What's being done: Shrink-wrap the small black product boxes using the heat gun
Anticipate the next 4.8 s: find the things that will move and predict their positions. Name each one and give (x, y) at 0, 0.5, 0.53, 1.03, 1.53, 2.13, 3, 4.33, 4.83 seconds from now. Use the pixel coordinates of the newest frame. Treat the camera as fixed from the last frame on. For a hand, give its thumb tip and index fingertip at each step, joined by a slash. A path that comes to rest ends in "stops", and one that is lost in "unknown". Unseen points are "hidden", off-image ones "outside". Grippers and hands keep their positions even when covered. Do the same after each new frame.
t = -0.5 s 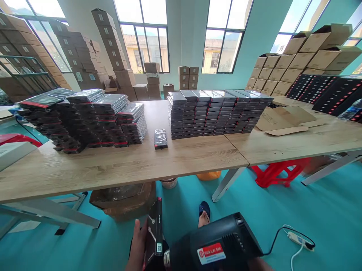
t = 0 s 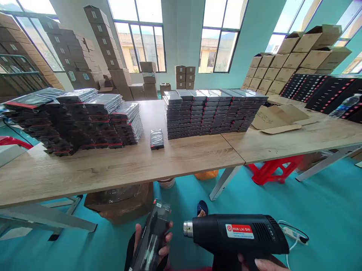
black heat gun with red label: hidden (226, 220) (226, 220) (198, 223) (187, 250) (205, 225) (213, 219) (213, 225) (206, 215)
small black product box: (151, 238) (158, 241) (159, 241) (160, 235) (160, 231) (145, 231) (140, 226) (140, 225) (151, 231)
left hand: (142, 221)/(164, 214) (155, 228)/(170, 227) (156, 228)/(170, 227) unknown

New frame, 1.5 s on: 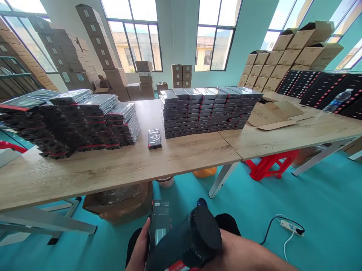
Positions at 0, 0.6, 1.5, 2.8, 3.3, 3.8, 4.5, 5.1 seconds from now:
black heat gun with red label: (186, 245) (202, 221) (210, 214) (210, 220) (204, 211) (188, 211) (215, 212) (203, 206)
small black product box: (159, 228) (145, 229) (139, 224) (139, 224) (151, 229) (152, 236) (150, 220) (155, 226)
left hand: (153, 219)/(161, 215) (136, 225)/(141, 214) (137, 225)/(139, 211) (137, 229)/(138, 219) (149, 231)/(148, 226) (147, 224)/(150, 224) (153, 228)/(145, 211) (150, 236)/(153, 213)
right hand: (197, 264)/(193, 256) (206, 248)/(207, 256) (218, 232)/(211, 238) (221, 246)/(213, 249) (210, 233)/(205, 239) (196, 239)/(196, 238) (225, 229)/(218, 233) (214, 228)/(209, 229)

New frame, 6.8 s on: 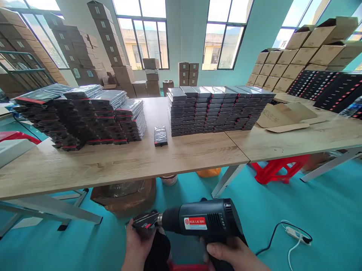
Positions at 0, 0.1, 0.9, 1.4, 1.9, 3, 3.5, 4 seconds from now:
black heat gun with red label: (201, 219) (201, 219) (211, 211) (214, 215) (216, 219) (209, 213) (207, 216) (200, 255)
small black product box: (145, 222) (147, 223) (143, 224) (147, 223) (151, 221) (156, 220) (154, 218) (146, 238)
right hand: (211, 248)/(205, 254) (207, 250)/(203, 255) (218, 230)/(212, 232) unknown

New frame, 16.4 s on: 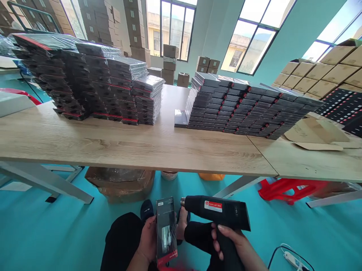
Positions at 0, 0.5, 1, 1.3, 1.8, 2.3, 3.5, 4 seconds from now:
black heat gun with red label: (218, 212) (217, 211) (206, 207) (202, 205) (195, 216) (194, 230) (199, 242) hidden
small black product box: (166, 231) (168, 234) (168, 236) (169, 236) (167, 238) (163, 232) (164, 230) (160, 223)
left hand: (160, 216)/(168, 213) (164, 217)/(171, 216) (163, 218)/(167, 221) (165, 218)/(169, 221) (164, 217)/(169, 218) (159, 217)/(164, 212) (160, 219)/(161, 212) (152, 214)/(155, 209)
right hand: (216, 226)/(211, 230) (218, 221)/(213, 226) (203, 226)/(201, 234) (198, 226)/(198, 235) (199, 241)/(196, 240) (199, 246)/(197, 244) (211, 264)/(202, 246) unknown

